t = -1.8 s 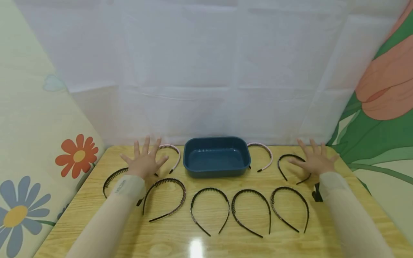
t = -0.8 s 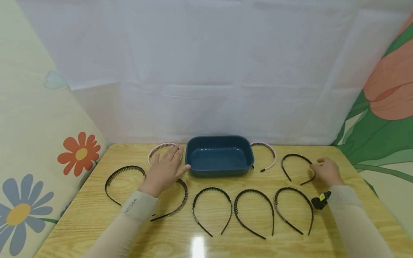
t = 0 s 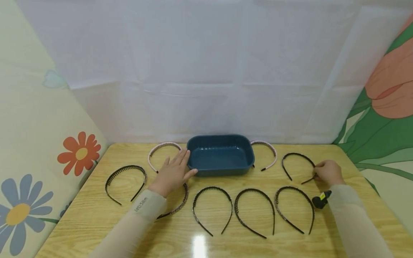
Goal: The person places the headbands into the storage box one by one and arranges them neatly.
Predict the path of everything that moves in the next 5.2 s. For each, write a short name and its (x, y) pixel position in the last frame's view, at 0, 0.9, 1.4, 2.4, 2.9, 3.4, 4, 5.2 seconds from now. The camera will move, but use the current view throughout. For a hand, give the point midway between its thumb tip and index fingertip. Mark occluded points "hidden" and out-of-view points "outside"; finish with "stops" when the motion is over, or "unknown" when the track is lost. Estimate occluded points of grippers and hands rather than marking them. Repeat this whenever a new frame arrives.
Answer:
thin black headband: (298, 166) (298, 166) (297, 163) (279, 146) (263, 141) (247, 139) (230, 141) (211, 151)
right hand: (300, 168) (301, 167) (300, 160) (283, 145) (267, 143) (250, 140) (234, 140) (214, 149)

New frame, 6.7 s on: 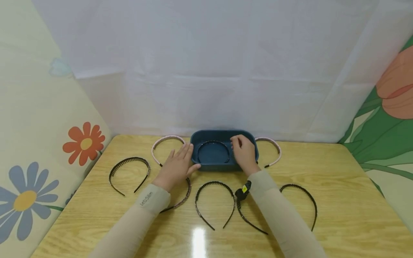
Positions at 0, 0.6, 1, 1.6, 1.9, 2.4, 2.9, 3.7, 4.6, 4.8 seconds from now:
pink toothed headband: (267, 150) (267, 150) (267, 150) (267, 150) (267, 150) (268, 151) (268, 151) (268, 150) (273, 146) (275, 144)
right hand: (219, 138) (244, 135) (260, 138) (271, 145) (272, 151) (266, 155) (265, 157) (265, 153) (271, 147) (274, 145)

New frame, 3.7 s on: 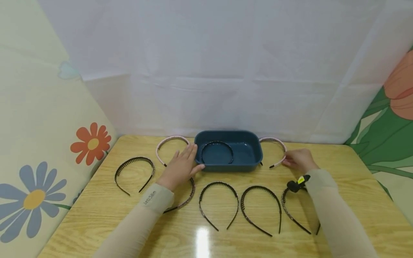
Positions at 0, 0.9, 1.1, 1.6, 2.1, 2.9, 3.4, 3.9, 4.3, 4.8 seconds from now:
pink toothed headband: (272, 151) (277, 147) (279, 145) (282, 137) (273, 132) (252, 132) (246, 138) (241, 143) stops
right hand: (269, 153) (275, 148) (278, 146) (282, 138) (274, 134) (254, 137) (248, 139) (242, 143) stops

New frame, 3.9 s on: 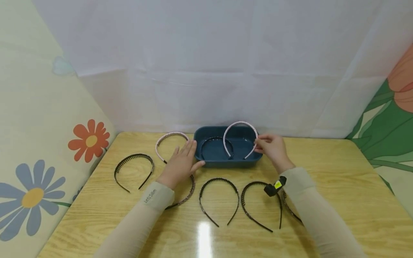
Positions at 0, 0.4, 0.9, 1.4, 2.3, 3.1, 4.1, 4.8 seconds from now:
right hand: (242, 139) (241, 140) (240, 140) (240, 140) (239, 140) (253, 156) (277, 177) (288, 185)

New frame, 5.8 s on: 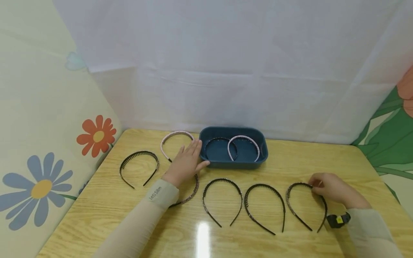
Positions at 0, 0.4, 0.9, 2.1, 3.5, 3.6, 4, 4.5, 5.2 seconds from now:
dark patterned headband: (307, 204) (305, 199) (305, 190) (300, 169) (277, 151) (276, 149) (268, 144) (256, 139) (245, 139)
right hand: (296, 187) (298, 182) (302, 176) (302, 163) (280, 148) (278, 147) (270, 142) (258, 138) (245, 138)

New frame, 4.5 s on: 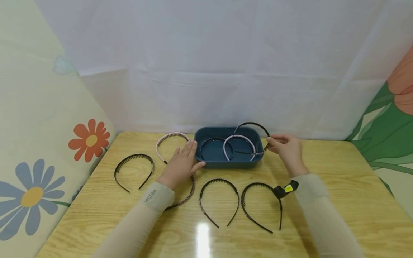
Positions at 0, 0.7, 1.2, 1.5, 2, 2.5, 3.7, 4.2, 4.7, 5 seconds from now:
dark patterned headband: (252, 138) (240, 138) (233, 140) (231, 143) (230, 148) (225, 148) stops
right hand: (254, 137) (241, 137) (234, 139) (233, 140) (230, 144) (227, 145) (238, 153) (243, 172) (248, 181) (249, 184)

